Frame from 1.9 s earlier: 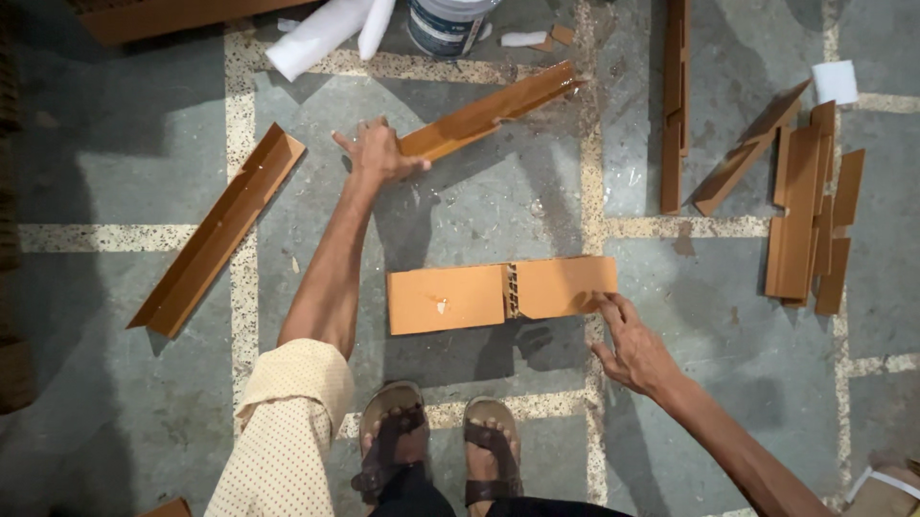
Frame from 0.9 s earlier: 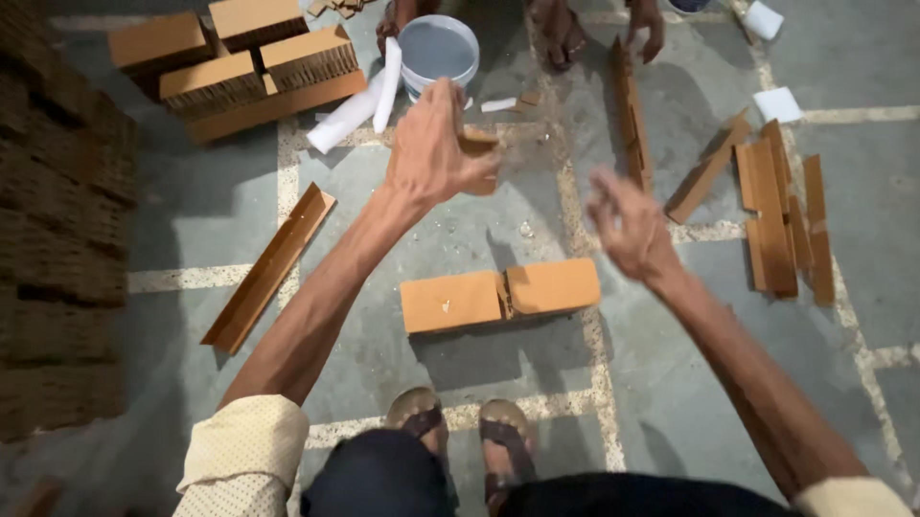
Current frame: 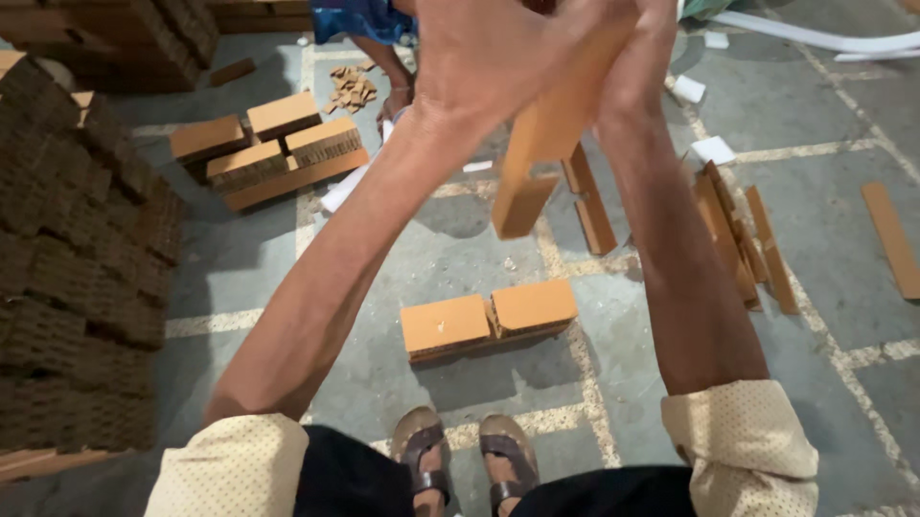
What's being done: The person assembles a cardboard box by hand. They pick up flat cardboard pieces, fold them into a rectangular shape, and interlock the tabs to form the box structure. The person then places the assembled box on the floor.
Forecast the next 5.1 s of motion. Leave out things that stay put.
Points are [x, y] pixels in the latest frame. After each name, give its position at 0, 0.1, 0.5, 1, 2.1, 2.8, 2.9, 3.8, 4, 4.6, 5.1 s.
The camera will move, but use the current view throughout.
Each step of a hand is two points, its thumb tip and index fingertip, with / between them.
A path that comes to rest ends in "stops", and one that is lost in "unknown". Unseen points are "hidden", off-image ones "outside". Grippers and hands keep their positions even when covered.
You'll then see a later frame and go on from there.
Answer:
notched brown cardboard angle strip: [553, 122] [566, 116] [523, 175] [511, 174] [518, 176] [528, 179] [519, 179] [513, 151] [507, 166] [514, 170] [510, 176]
right hand: outside outside/[570, 22] [584, 72]/[508, 109] [561, 67]/[491, 96] [585, 59]/[505, 98] [581, 81]/[506, 110] [584, 68]/[523, 107] [589, 41]/[512, 51] [574, 61]/[522, 61] [531, 93]/[520, 73] [513, 57]/[486, 45]

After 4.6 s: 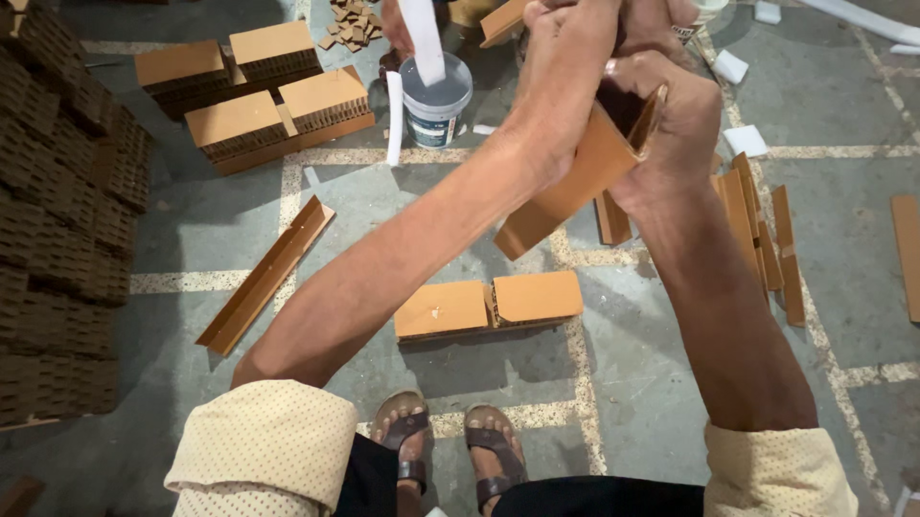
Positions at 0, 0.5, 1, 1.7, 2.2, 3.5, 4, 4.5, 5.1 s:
notched brown cardboard angle strip: [582, 172] [584, 182] [586, 190] [581, 175] [561, 168] [535, 105] [552, 83] [587, 69] [588, 95]
left hand: [632, 0]/[663, 21] outside/[650, 48] [696, 60]/[660, 111] [592, 13]/[608, 51] [547, 3]/[570, 36] outside/[557, 46] outside/[583, 24] outside/[568, 26] [564, 32]/[600, 61]
right hand: [622, 77]/[615, 48] [639, 27]/[597, 5] [651, 73]/[564, 42] [688, 33]/[611, 56] [667, 9]/[624, 75] [722, 20]/[587, 71] [642, 59]/[523, 106] [693, 30]/[576, 84] [654, 100]/[665, 53]

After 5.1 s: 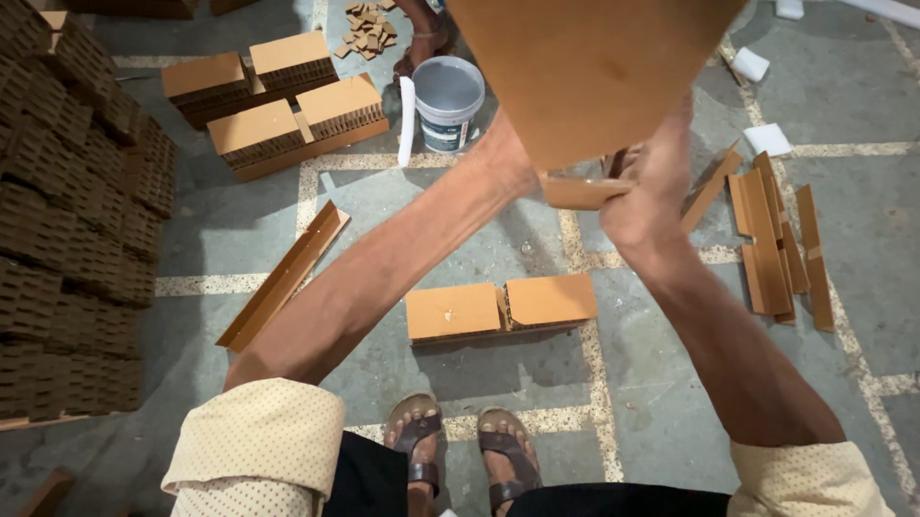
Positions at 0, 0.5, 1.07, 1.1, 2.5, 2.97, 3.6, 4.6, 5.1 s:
notched brown cardboard angle strip: [589, 93] [581, 71] [581, 94] [585, 94] [588, 64] [582, 83] [585, 86] [581, 80] [608, 85]
left hand: [561, 32]/[601, 59] [568, 49]/[602, 76] [570, 85]/[593, 100] [570, 86]/[594, 99] outside [617, 82]/[590, 25] unknown
right hand: [655, 96]/[667, 49] [664, 45]/[571, 47] [597, 83]/[542, 94] [594, 86]/[541, 97] [637, 36]/[568, 54] [664, 9]/[596, 38] [671, 17]/[593, 96] [652, 30]/[563, 18] [656, 55]/[557, 57]

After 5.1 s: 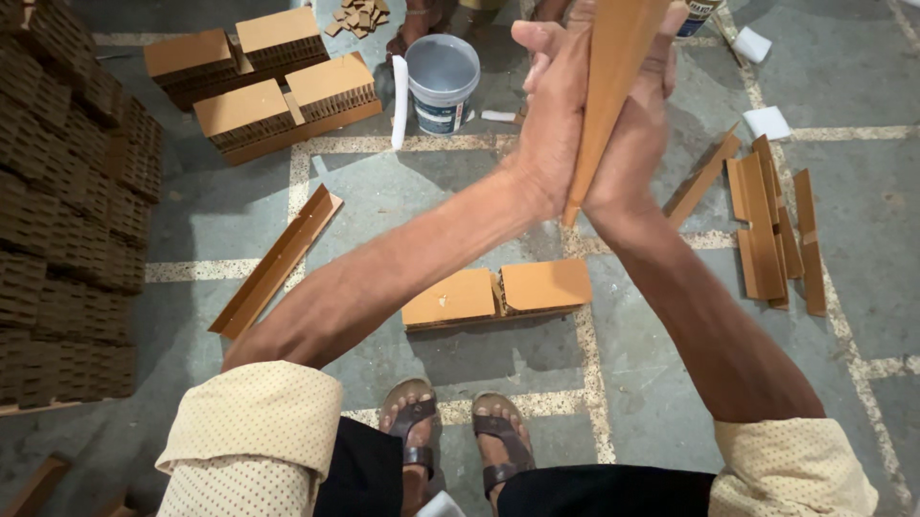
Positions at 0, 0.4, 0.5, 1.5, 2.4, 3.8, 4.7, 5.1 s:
notched brown cardboard angle strip: [615, 65] [625, 68] [626, 65] [583, 16] [715, 28] [558, 178] [553, 173] [546, 161]
left hand: [600, 21]/[671, 43] [623, 44]/[661, 34] [624, 48]/[657, 33] [540, 25]/outside [596, 155]/[584, 134] outside/[573, 46] outside/[577, 15] outside/[579, 26]
right hand: [667, 32]/[562, 34] [656, 52]/[567, 47] [649, 56]/[562, 53] [619, 65]/[556, 111] outside/[702, 2] [571, 104]/[544, 121] [590, 83]/[544, 114] [562, 86]/[527, 149]

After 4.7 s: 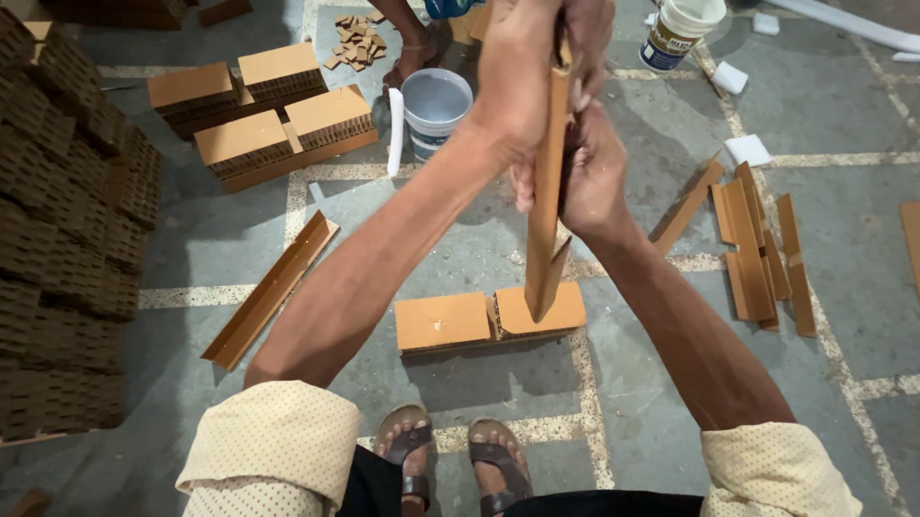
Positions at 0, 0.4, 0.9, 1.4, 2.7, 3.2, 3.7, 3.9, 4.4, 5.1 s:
notched brown cardboard angle strip: [548, 194] [540, 183] [510, 152] [500, 129] [474, 118] [472, 113] [501, 103] [496, 112] [506, 175] [502, 270]
left hand: outside/[567, 49] outside/[568, 58] outside/[493, 51] outside/[469, 31] unknown
right hand: [580, 110]/[537, 139] [554, 113]/[522, 172] [616, 63]/[534, 109] [557, 130]/[527, 189] [584, 104]/[527, 176] [554, 136]/[536, 192] [622, 129]/[608, 177] [628, 133]/[623, 175] [604, 162]/[628, 180] [577, 285]/[569, 273]

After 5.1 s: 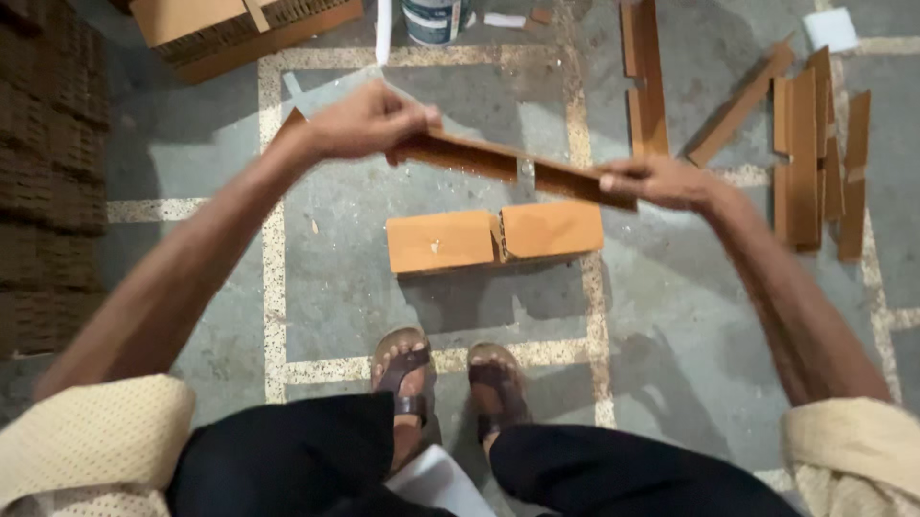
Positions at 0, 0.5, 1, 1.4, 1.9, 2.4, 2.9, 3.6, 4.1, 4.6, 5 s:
notched brown cardboard angle strip: [510, 167] [506, 184] [496, 192] [490, 202] [500, 208] [497, 197] [493, 208] [490, 190] [501, 195] [506, 195] [506, 187]
left hand: [429, 119]/[425, 141] [440, 223]/[435, 171] [470, 272]/[442, 175] [476, 259]/[444, 183] [481, 258]/[450, 186] [417, 206]/[390, 203] [409, 213]/[407, 212] [407, 188]/[383, 176] [412, 195]/[391, 183] [417, 196]/[390, 185] [425, 198]/[402, 174]
right hand: [602, 188]/[593, 168] [571, 194]/[572, 161] [554, 255]/[554, 174] [558, 255]/[546, 179] [558, 263]/[539, 196] [581, 206]/[621, 183] [570, 211]/[599, 190] [571, 203]/[609, 184] [587, 203]/[610, 190] [585, 203]/[604, 177] [524, 201]/[527, 172]

